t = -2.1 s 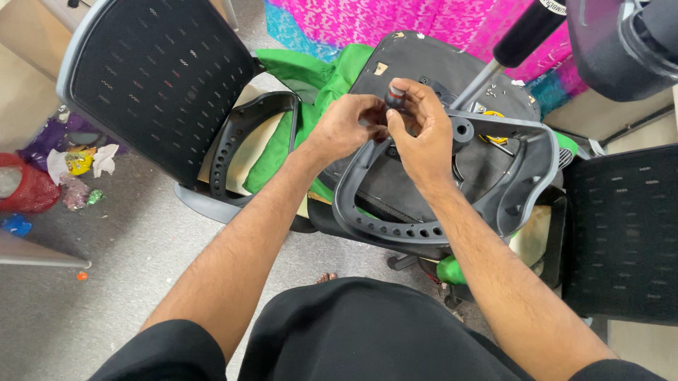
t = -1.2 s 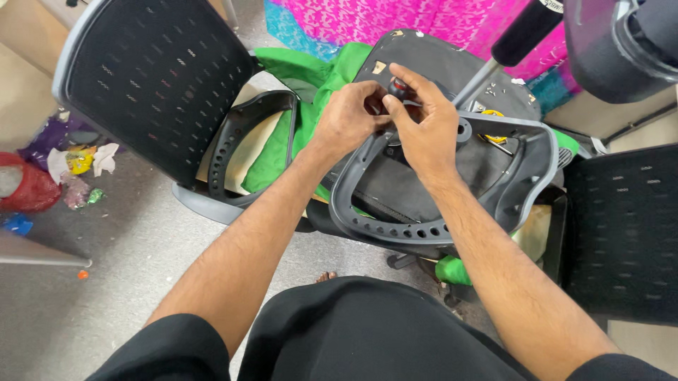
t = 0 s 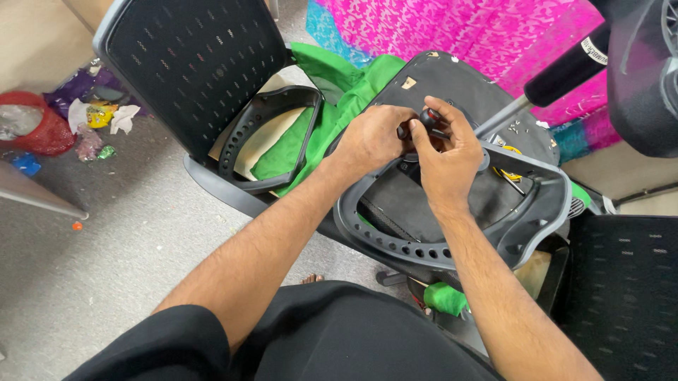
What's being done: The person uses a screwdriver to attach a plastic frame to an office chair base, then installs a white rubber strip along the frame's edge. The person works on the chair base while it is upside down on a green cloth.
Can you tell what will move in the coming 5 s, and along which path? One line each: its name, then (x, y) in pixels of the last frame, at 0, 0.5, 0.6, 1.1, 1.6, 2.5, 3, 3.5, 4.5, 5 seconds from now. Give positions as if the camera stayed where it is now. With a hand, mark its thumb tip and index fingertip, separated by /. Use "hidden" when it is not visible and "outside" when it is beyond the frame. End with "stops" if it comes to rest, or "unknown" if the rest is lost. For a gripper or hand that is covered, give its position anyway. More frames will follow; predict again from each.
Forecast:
left hand: (414, 137)/(414, 126) (411, 138)/(413, 129) (412, 142)/(414, 129) (413, 141)/(412, 128) (409, 142)/(417, 114) (412, 138)/(419, 107) (414, 139)/(420, 106) (415, 138)/(422, 102) (414, 145)/(412, 102) (408, 146)/(415, 104)

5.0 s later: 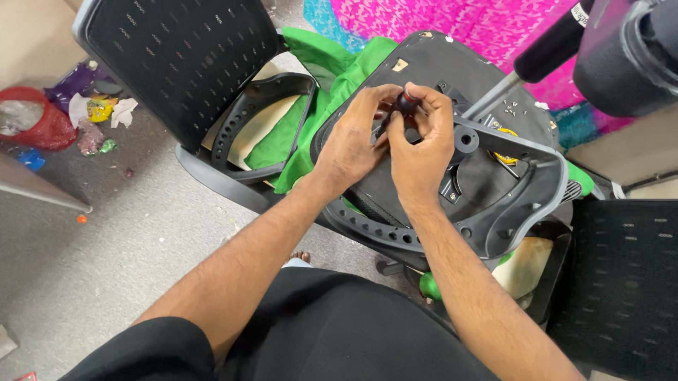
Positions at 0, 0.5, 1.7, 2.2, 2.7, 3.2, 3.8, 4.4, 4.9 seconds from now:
left hand: (389, 135)/(394, 90) (388, 127)/(393, 86) (387, 128)/(389, 106) (385, 132)/(385, 114) (388, 137)/(387, 120) (393, 138)/(394, 118) (394, 135)/(387, 118) (392, 131)/(380, 114) (389, 134)/(380, 114)
right hand: (392, 113)/(408, 93) (387, 113)/(406, 88) (394, 112)/(412, 79) (386, 110)/(409, 80) (390, 111)/(416, 86) (392, 110)/(418, 86) (395, 110)/(419, 89) (386, 109)/(412, 96) (389, 104)/(413, 94)

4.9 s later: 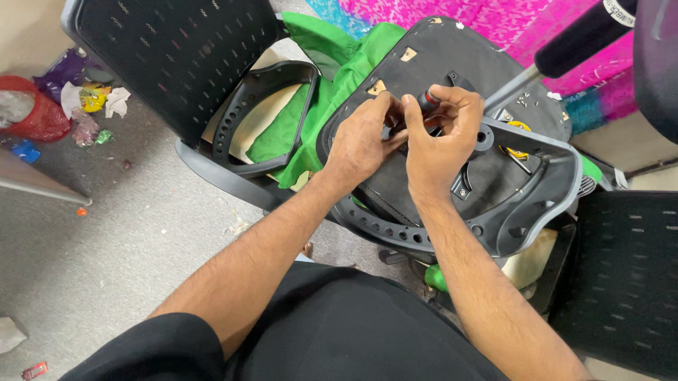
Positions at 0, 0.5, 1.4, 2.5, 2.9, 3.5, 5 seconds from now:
left hand: (407, 133)/(398, 112) (402, 127)/(410, 104) (411, 126)/(417, 96) (411, 122)/(412, 103) (414, 117)/(416, 95) (410, 120)/(413, 97) (407, 119)/(409, 95)
right hand: (408, 102)/(435, 91) (400, 111)/(421, 85) (412, 115)/(435, 90) (412, 105)/(432, 87) (414, 108)/(436, 89) (409, 109)/(435, 82) (406, 112)/(430, 82)

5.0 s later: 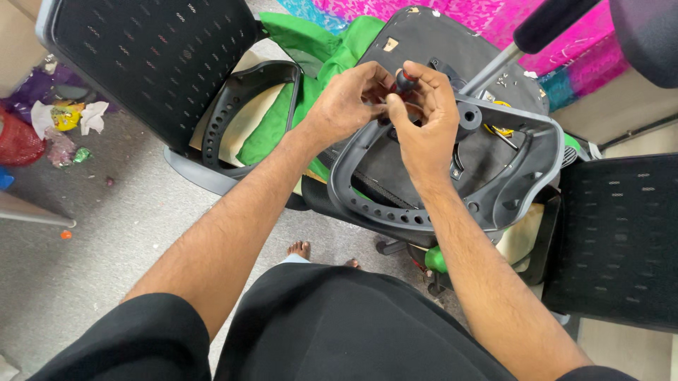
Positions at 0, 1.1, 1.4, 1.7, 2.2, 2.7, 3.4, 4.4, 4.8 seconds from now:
red and black screwdriver: (400, 86) (440, 96) (438, 95) (439, 94) (441, 94) (442, 147) (421, 161) (407, 128) (401, 134)
grey plastic armrest frame: (409, 218) (414, 223) (414, 224) (414, 224) (414, 224) (420, 226) (428, 221) (428, 224) (426, 218)
left hand: (391, 108)/(391, 85) (363, 146)/(355, 134) (363, 147)/(354, 135) (362, 148)/(353, 135) (363, 146)/(354, 135) (368, 175)/(333, 153) (367, 153)/(370, 159) (365, 152)/(366, 157) (362, 151)/(364, 156)
right hand: (390, 101)/(410, 70) (439, 94)/(467, 70) (439, 92)/(466, 68) (442, 90)/(469, 64) (442, 89)/(471, 65) (423, 146)/(440, 137) (427, 169)/(425, 164) (416, 136)/(406, 122) (401, 130)/(421, 140)

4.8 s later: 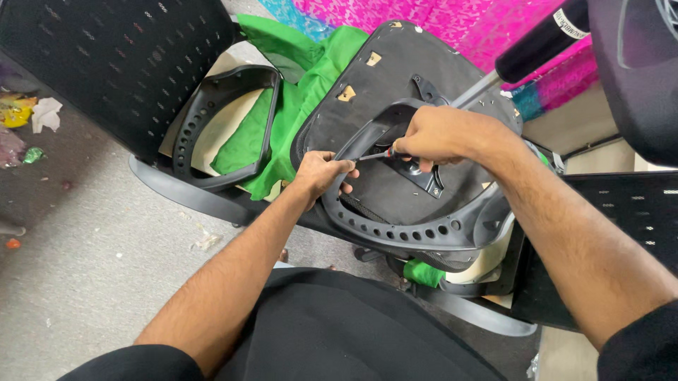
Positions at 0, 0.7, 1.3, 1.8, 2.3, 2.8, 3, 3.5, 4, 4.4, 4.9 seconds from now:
grey plastic armrest frame: (415, 235) (424, 246) (429, 247) (424, 241) (417, 242) (413, 240) (413, 238) (417, 234) stops
right hand: (394, 150)/(413, 159) (397, 159)/(390, 145) (399, 159)/(402, 145) (389, 149)/(412, 150) (399, 160)/(389, 144) (402, 156)/(406, 148) (399, 162)/(394, 143) (388, 153)/(410, 166) (388, 157)/(396, 145) (401, 156)/(414, 162) (401, 154)/(397, 144)

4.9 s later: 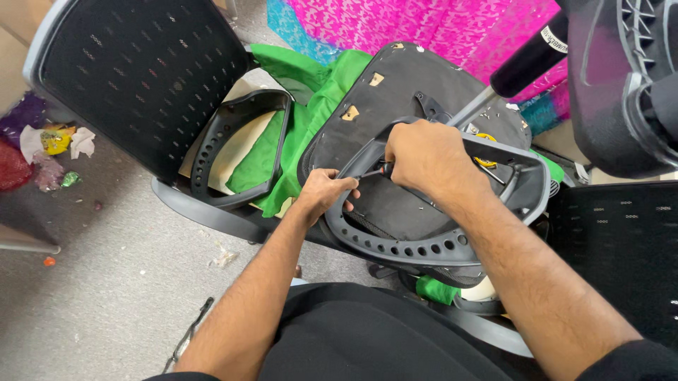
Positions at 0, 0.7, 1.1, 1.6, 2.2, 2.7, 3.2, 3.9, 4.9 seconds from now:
right hand: (400, 172)/(395, 163) (397, 172)/(386, 159) (396, 167)/(412, 170) (393, 163)/(413, 179) (393, 171)/(394, 162) (405, 171)/(388, 161) (391, 166)/(394, 163) (394, 172)/(384, 163) (384, 164)/(390, 178)

